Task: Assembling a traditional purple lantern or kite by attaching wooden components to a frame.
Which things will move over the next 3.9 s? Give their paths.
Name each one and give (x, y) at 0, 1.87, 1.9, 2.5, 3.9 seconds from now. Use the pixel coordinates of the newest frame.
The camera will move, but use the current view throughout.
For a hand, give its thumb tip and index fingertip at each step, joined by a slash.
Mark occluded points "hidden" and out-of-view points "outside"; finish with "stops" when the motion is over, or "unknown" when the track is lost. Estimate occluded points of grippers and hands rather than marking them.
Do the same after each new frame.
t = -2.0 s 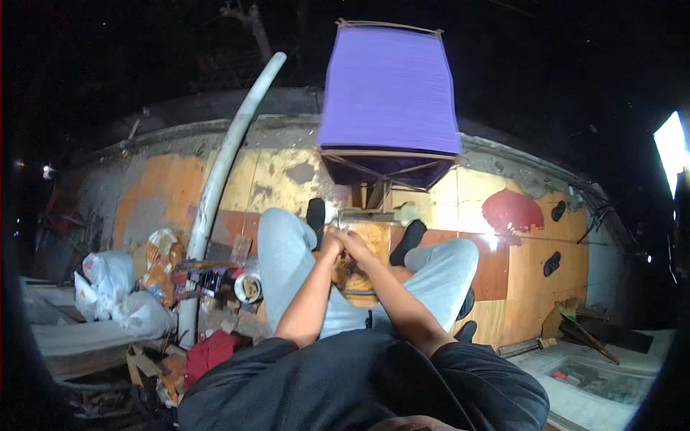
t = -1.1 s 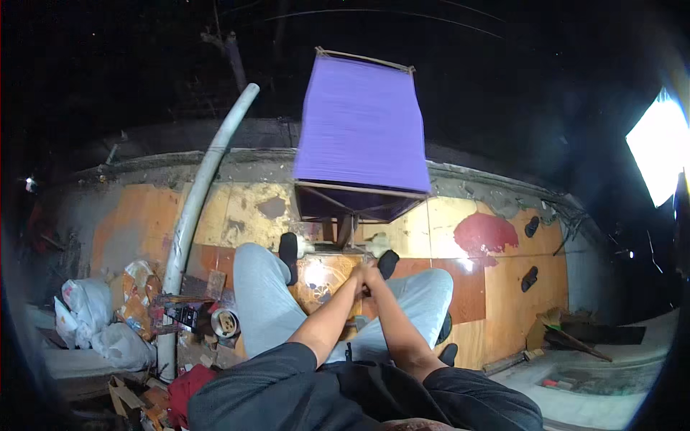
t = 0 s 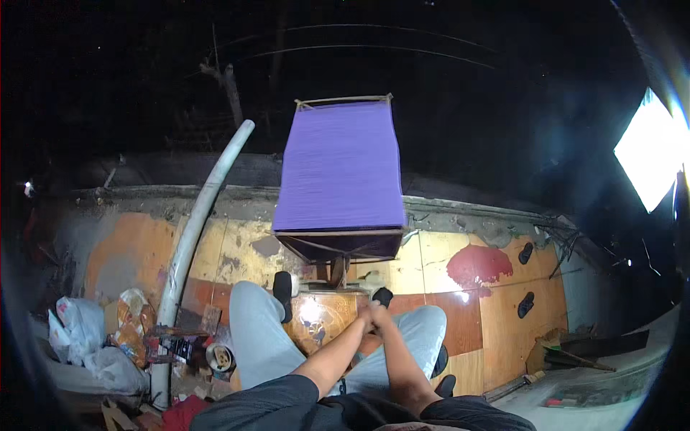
purple thread-wound wooden reel frame with hand crank: (341, 175) (353, 181) (348, 182) stops
left hand: (380, 298)/(382, 305) (344, 296)/(351, 305) (359, 296)/(365, 305) (342, 302)/(342, 311) (300, 301)/(304, 308)
right hand: (366, 301)/(367, 309) (334, 314)/(335, 308) (348, 311)/(349, 306) (327, 303)/(327, 311) (286, 309)/(287, 309)

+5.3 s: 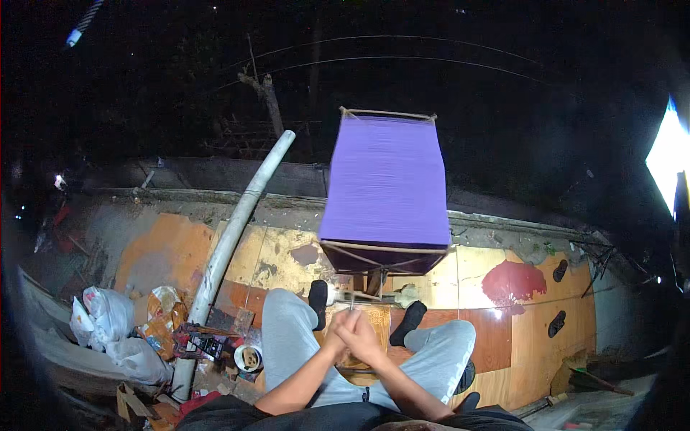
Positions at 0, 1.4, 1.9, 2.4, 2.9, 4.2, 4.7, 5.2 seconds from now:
left hand: (359, 312)/(361, 319) (431, 312)/(425, 319) (369, 318)/(364, 321) (384, 310)/(390, 315) (404, 311)/(408, 317) (384, 313)/(389, 316) (362, 317)/(366, 319) (408, 321)/(411, 321)
right hand: (339, 327)/(347, 317) (412, 316)/(414, 315) (350, 313)/(356, 319) (362, 324)/(378, 312) (389, 315)/(398, 319) (374, 315)/(375, 322) (348, 325)/(348, 313) (397, 312)/(404, 316)

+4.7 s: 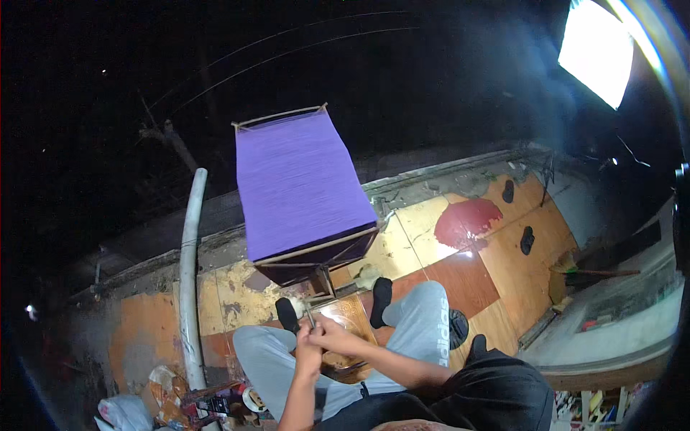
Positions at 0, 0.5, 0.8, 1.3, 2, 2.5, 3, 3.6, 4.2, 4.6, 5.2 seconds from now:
purple thread-wound wooden reel frame with hand crank: (303, 191) (296, 194) (294, 194) (300, 196) (307, 196) (294, 192) (300, 188) (288, 190) (298, 189) (295, 187) (307, 183)
left hand: (320, 322)/(326, 321) (374, 302)/(377, 301) (317, 323)/(321, 325) (375, 296)/(380, 303) (299, 323)/(306, 325) (383, 289)/(389, 294) (336, 313)/(338, 319) (368, 297)/(375, 304) (335, 313)/(341, 319) (321, 316)/(328, 320) (359, 304)/(358, 303)
right hand: (310, 335)/(306, 323) (359, 299)/(368, 299) (306, 325)/(323, 319) (358, 300)/(358, 298) (293, 337)/(301, 331) (369, 299)/(376, 299) (322, 314)/(326, 320) (356, 306)/(355, 304) (319, 314)/(323, 318) (309, 331)/(311, 315) (342, 306)/(351, 307)

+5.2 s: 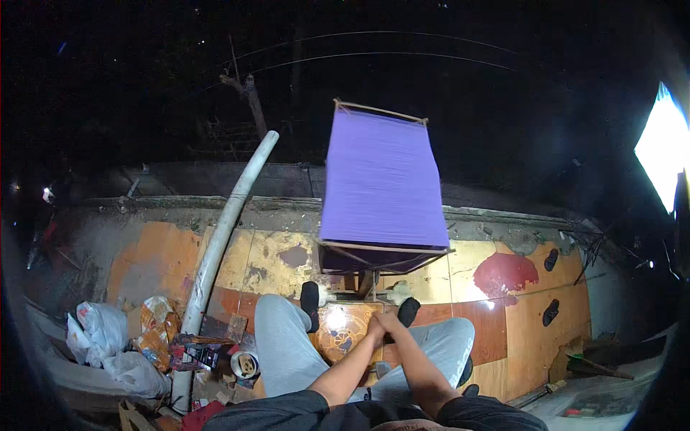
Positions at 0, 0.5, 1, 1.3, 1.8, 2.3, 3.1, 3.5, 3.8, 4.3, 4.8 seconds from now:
purple thread-wound wooden reel frame with hand crank: (383, 184) (375, 188) (366, 187) (364, 186) (374, 187) (379, 187) (384, 187) (371, 186) (365, 190) (371, 190) (376, 191)
left hand: (389, 315)/(388, 314) (353, 313)/(358, 311) (413, 315)/(416, 315) (348, 318)/(348, 318) (410, 314)/(412, 320) (377, 321)/(380, 324) (428, 314)/(433, 321) (361, 319)/(358, 326) (331, 319)/(329, 326) (421, 319)/(420, 321) (332, 316)/(324, 323)
right hand: (371, 311)/(378, 315) (337, 313)/(338, 314) (397, 308)/(402, 313) (342, 313)/(337, 315) (397, 321)/(392, 319) (364, 316)/(366, 324) (419, 309)/(426, 318) (404, 322)/(414, 319) (443, 327)/(454, 318) (446, 317)/(455, 315) (444, 316)/(454, 314)

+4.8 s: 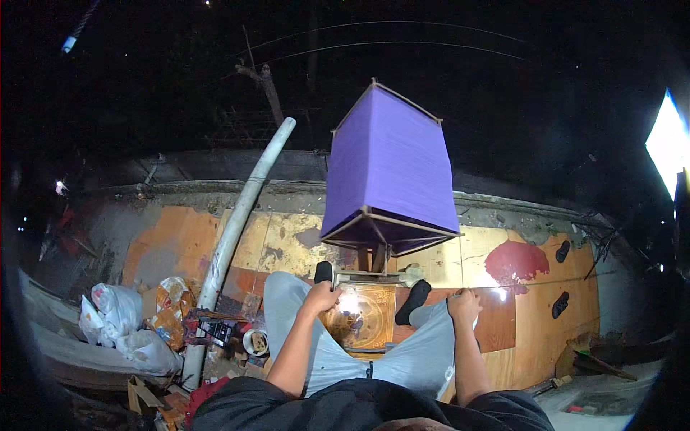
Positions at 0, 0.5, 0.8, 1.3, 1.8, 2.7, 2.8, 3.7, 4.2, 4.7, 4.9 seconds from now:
purple thread-wound wooden reel frame with hand crank: (389, 170) (395, 168) (394, 170) (399, 175) (387, 171) (386, 170) (396, 172) (364, 198) (389, 182) (391, 172) (383, 168)
left hand: (344, 290)/(336, 297) (434, 296)/(436, 297) (388, 298)/(385, 301) (361, 283)/(357, 291) (414, 299)/(414, 298) (428, 294)/(421, 296) (437, 295)/(436, 298) (415, 293)/(406, 290) (387, 298)/(385, 298) (371, 290)/(364, 295) (433, 292)/(436, 298)

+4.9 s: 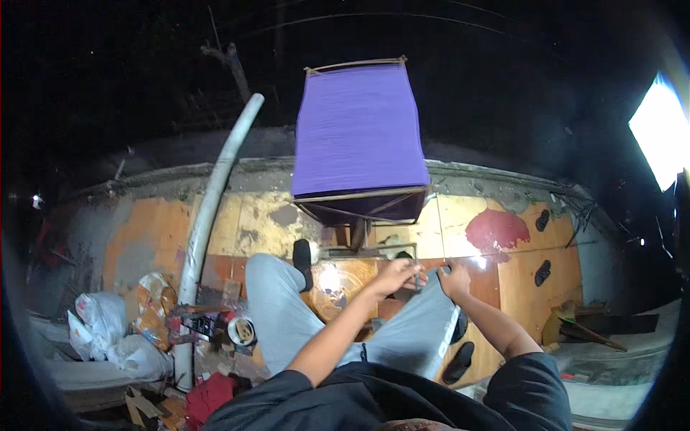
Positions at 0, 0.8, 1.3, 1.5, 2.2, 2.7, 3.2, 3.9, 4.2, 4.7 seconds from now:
purple thread-wound wooden reel frame with hand crank: (359, 138) (369, 142) (375, 143) (365, 139) (337, 167) (364, 155) (337, 167) (360, 157) (348, 158) (372, 139)
left hand: (419, 266)/(422, 272) (325, 263)/(322, 277) (417, 271)/(419, 274) (385, 276)/(387, 281) (399, 268)/(398, 264) (377, 277)/(373, 274) (356, 267)/(343, 268) (364, 277)/(361, 278) (321, 268)/(312, 268) (422, 269)/(415, 271)
right hand: (442, 269)/(446, 265) (441, 269)/(445, 267) (442, 270)/(447, 267) (441, 271)/(445, 269) (441, 266)/(443, 267) (444, 267)/(444, 268) (443, 266)/(444, 267) (445, 266)/(445, 266) (442, 268)/(444, 265) (430, 259)/(424, 261)

